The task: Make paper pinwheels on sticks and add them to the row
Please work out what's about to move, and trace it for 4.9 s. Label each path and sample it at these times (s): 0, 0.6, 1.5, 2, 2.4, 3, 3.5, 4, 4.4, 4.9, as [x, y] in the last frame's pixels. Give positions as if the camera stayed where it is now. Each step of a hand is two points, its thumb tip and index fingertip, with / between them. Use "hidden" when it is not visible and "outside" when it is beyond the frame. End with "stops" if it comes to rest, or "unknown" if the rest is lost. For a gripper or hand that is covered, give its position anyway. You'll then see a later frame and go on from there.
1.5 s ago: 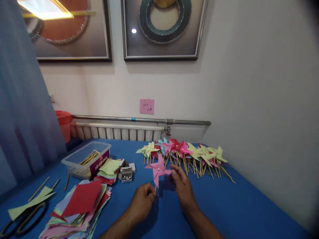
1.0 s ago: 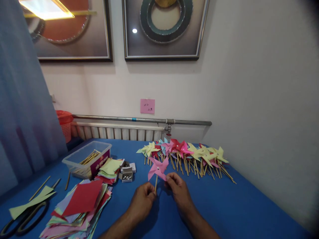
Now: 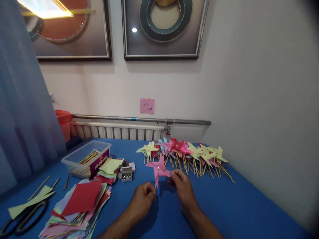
pink paper pinwheel on a stick: [159, 169] [157, 168] [160, 169] [157, 168] [155, 164] [148, 162] [151, 163] [182, 152] [215, 157] [215, 156]
left hand: [157, 192]/[154, 196] [157, 189]/[153, 193] [156, 193]/[154, 196] [156, 190]/[153, 194] [154, 186]/[152, 191] [156, 183]/[153, 188] [157, 186]/[154, 190] [159, 190]/[155, 192] [161, 196]/[158, 199] [161, 198]/[158, 202]
right hand: [170, 170]/[170, 175] [156, 182]/[160, 188] [173, 168]/[171, 166] [162, 175]/[164, 182] [156, 182]/[157, 187] [154, 191]/[155, 195] [155, 192]/[155, 195] [185, 176]/[184, 180] [220, 176]/[219, 179] [221, 174]/[220, 177]

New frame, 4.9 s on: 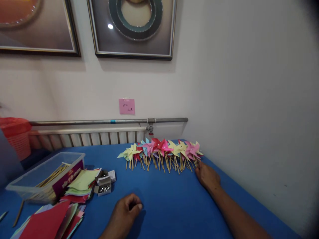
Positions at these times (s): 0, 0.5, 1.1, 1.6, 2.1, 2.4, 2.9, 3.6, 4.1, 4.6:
red paper square with slits: [44, 223] [44, 223] [44, 223] [44, 223] [44, 223] [44, 223] [44, 223] [38, 227] outside [90, 185]
left hand: [142, 204]/[139, 209] [141, 205]/[139, 210] [141, 205]/[140, 210] [136, 199]/[135, 209] [128, 191]/[126, 202] [107, 183]/[105, 187] [44, 228]/[40, 231] outside/[39, 238] outside [88, 197]/[91, 197]
right hand: [198, 166]/[197, 169] [197, 166]/[196, 168] [196, 165]/[196, 168] [173, 174]/[178, 185] [121, 228]/[125, 238] [128, 211]/[134, 223] [133, 201]/[142, 214] [132, 203]/[143, 215] [133, 202]/[143, 215] [133, 200]/[142, 212]

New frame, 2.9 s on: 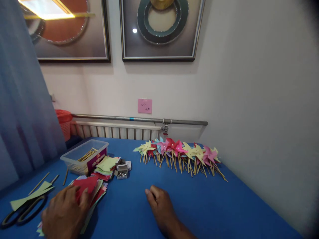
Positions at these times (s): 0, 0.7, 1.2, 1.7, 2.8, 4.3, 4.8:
red paper square with slits: [86, 187] [80, 188] [64, 193] [115, 167] [146, 180] [152, 183] [153, 183]
left hand: [85, 189]/[83, 190] [77, 198]/[81, 195] [58, 200]/[59, 199] [115, 174]/[116, 175] [143, 170]/[144, 172] [148, 174]/[144, 179] [147, 172]/[144, 180]
right hand: [147, 188]/[154, 200] [147, 189]/[155, 201] [148, 188]/[156, 201] [147, 186]/[154, 199] [154, 194]/[150, 172] [160, 174]/[154, 176] [157, 175]/[153, 176]

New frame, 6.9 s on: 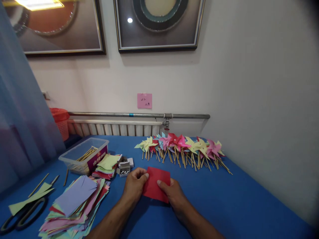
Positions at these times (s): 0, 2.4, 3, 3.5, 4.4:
left hand: [150, 173]/[148, 175] [155, 183]/[158, 183] [156, 180]/[152, 183] [157, 180]/[152, 184] [153, 179]/[152, 177]

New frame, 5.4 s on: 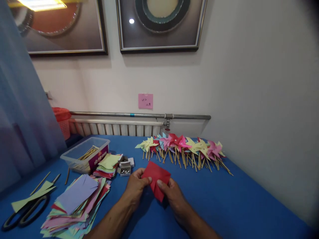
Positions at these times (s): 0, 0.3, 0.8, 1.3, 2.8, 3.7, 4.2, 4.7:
red paper square with slits: [156, 180] [159, 181] [159, 183] [158, 182] [162, 184] [162, 184] [162, 184] [159, 183]
left hand: [154, 177]/[151, 174] [158, 181]/[153, 176] [158, 183]/[155, 177] [158, 183]/[155, 178] [154, 183]/[158, 185] [154, 183]/[157, 186] [154, 183]/[157, 185] [157, 178]/[152, 182]

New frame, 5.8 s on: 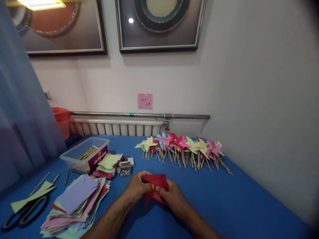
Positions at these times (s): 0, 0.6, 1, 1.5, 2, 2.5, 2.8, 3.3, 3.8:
red paper square with slits: [156, 187] [154, 183] [153, 177] [157, 177] [157, 181] [157, 179] [157, 180] [159, 180] [161, 181]
left hand: [155, 187]/[152, 180] [153, 183]/[151, 177] [152, 176]/[149, 171] [157, 177]/[153, 173] [156, 184]/[154, 178] [157, 182]/[155, 175] [153, 175]/[150, 175] [154, 181]/[159, 181] [154, 182]/[161, 185]
right hand: [155, 187]/[151, 186] [157, 179]/[154, 181] [153, 184]/[150, 173] unknown

